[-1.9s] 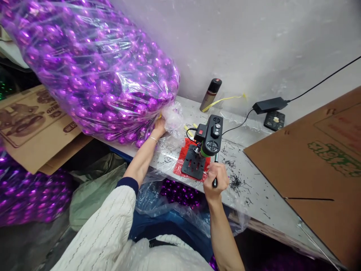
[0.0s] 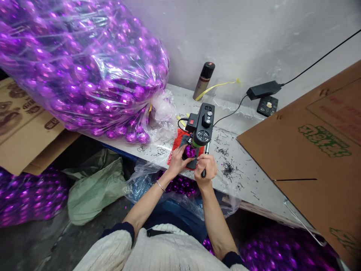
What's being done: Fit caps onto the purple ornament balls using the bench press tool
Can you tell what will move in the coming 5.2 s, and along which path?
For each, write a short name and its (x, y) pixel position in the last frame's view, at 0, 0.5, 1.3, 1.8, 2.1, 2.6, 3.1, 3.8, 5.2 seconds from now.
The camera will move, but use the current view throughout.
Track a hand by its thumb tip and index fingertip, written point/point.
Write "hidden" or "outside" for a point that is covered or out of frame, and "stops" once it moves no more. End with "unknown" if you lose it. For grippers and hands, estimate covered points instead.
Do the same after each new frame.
shiny purple ornament ball: hidden hidden hidden hidden hidden (151, 140) (185, 153) (188, 150) (190, 151)
bench press lever with black grip: (204, 172) (203, 172) (209, 170) (207, 171) (206, 171) (207, 170) (213, 166) (212, 168) (203, 172)
left hand: (194, 157)/(189, 145) (194, 157)/(189, 145) (186, 198)/(183, 181) (154, 120)/(153, 118) (157, 122)/(154, 117) (149, 138)/(152, 132) (189, 157)/(185, 146) (192, 155)/(189, 144) (194, 158)/(190, 145)
right hand: (202, 160)/(197, 164) (201, 163)/(196, 165) (206, 156)/(199, 163) (204, 158)/(199, 164) (204, 158)/(198, 164) (205, 158)/(198, 163) (209, 152)/(203, 159) (208, 154)/(201, 158) (202, 163)/(197, 165)

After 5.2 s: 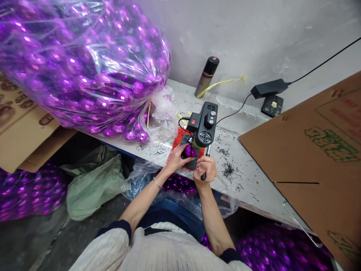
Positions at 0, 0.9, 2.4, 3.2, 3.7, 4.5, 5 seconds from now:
shiny purple ornament ball: (190, 151) (181, 185) hidden hidden hidden hidden hidden
left hand: (194, 158)/(190, 145) (185, 191)/(182, 167) (190, 158)/(186, 145) (192, 156)/(188, 144) stops
right hand: (202, 165)/(197, 167) (209, 158)/(201, 165) (206, 160)/(200, 164) (207, 160)/(200, 164) (206, 161)/(199, 165) (202, 165)/(197, 167) (202, 164)/(196, 168)

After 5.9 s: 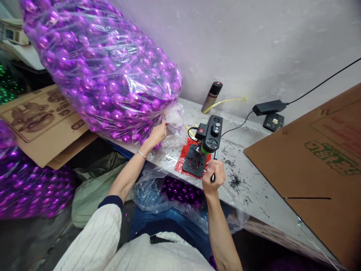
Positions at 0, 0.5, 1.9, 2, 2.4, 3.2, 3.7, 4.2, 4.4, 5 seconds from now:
shiny purple ornament ball: hidden hidden hidden hidden hidden (186, 155) (195, 157) (198, 159) stops
bench press lever with black grip: (213, 177) (213, 178) (213, 176) (213, 176) (213, 176) (224, 168) (221, 171) (217, 175) (214, 177) (211, 179)
large clear bag of purple balls: (108, 72) (110, 73) (107, 73) (107, 72) (127, 83) stops
left hand: (166, 129)/(167, 128) (162, 125)/(149, 116) (143, 109)/(143, 108) (149, 114)/(150, 112) (180, 141)/(178, 138) (187, 154)/(185, 149) (199, 164)/(194, 151) (201, 164)/(197, 153) stops
right hand: (212, 165)/(206, 170) (212, 165)/(205, 170) (211, 165)/(205, 170) (212, 165)/(205, 170) (212, 165)/(205, 170) (219, 155)/(213, 163) (218, 157)/(212, 164) (214, 163)/(208, 165) (211, 166)/(205, 168) (209, 170)/(204, 172)

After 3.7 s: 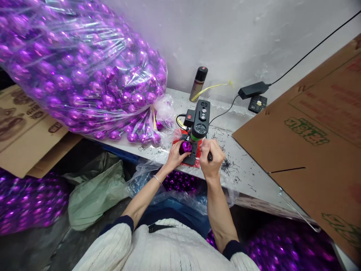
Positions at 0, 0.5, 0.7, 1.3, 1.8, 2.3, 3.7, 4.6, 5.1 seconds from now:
shiny purple ornament ball: (187, 147) (189, 149) (189, 149) (190, 149) (187, 156) hidden hidden hidden hidden
bench press lever with black grip: (210, 156) (207, 161) (204, 163) (202, 165) (212, 156) (205, 162) (209, 159) (201, 165) (201, 165)
left hand: (190, 153)/(185, 142) (193, 153)/(189, 143) (193, 154)/(189, 143) (192, 154)/(189, 144) (191, 164)/(187, 150) (164, 127)/(166, 122) (191, 155)/(186, 144) stops
right hand: (205, 143)/(200, 151) (203, 149)/(197, 152) (201, 153)/(195, 156) (200, 157)/(195, 160) (207, 145)/(201, 153) (203, 150)/(197, 157) (205, 146)/(199, 152) (199, 156)/(195, 158) (198, 157)/(194, 160)

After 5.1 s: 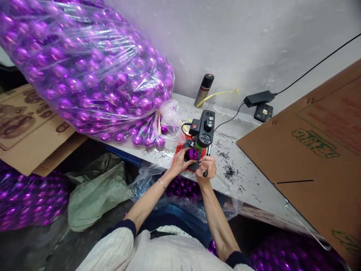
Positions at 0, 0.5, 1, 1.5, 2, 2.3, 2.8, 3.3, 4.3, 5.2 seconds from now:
shiny purple ornament ball: (193, 154) (190, 164) hidden hidden hidden hidden hidden hidden hidden hidden
shiny purple ornament ball: hidden hidden hidden (168, 127) (176, 151) (187, 151) (192, 154) (193, 155) (192, 154) hidden
bench press lever with black grip: (205, 172) (216, 164) (210, 169) (210, 169) (213, 167) (215, 164) (213, 168) (207, 172) (208, 172) (209, 171)
left hand: (194, 161)/(191, 149) (192, 173)/(190, 158) (167, 131)/(167, 127) (170, 130)/(167, 124) (177, 151)/(177, 149) (192, 156)/(185, 146) (196, 160)/(191, 149) (195, 160)/(191, 148) (196, 160)/(191, 148) (171, 139)/(171, 132)
right hand: (203, 164)/(199, 167) (213, 151)/(206, 159) (208, 157)/(202, 163) (207, 158)/(201, 163) (209, 155)/(203, 160) (211, 152)/(205, 159) (209, 156)/(203, 159) (205, 161)/(199, 165) (208, 159)/(201, 164) (207, 158)/(201, 164)

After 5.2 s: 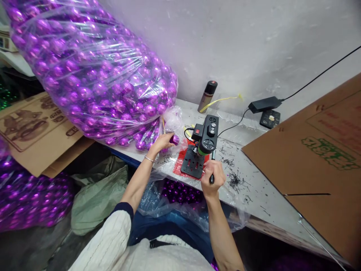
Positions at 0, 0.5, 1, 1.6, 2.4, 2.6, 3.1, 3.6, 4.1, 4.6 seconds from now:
shiny purple ornament ball: (174, 139) (176, 138) (167, 140) (190, 158) (196, 160) (196, 160) (196, 160) (196, 160) (193, 162) hidden
bench press lever with black grip: (212, 178) (211, 178) (214, 177) (221, 172) (218, 175) (216, 178) (210, 181) (210, 181) (221, 171) (214, 177)
left hand: (174, 144)/(174, 137) (180, 138)/(175, 136) (167, 138)/(166, 133) (195, 162)/(190, 151) (200, 168)/(197, 154) (200, 168)/(197, 153) (200, 168)/(197, 155) (200, 168)/(197, 154) (199, 171)/(194, 156) (180, 157)/(182, 148)
right hand: (210, 165)/(203, 171) (209, 165)/(203, 171) (211, 164)/(205, 170) (216, 157)/(210, 166) (214, 161)/(207, 165) (212, 165)/(206, 168) (207, 170)/(202, 172) (208, 171)/(202, 174) (217, 160)/(209, 168) (212, 165)/(205, 171)

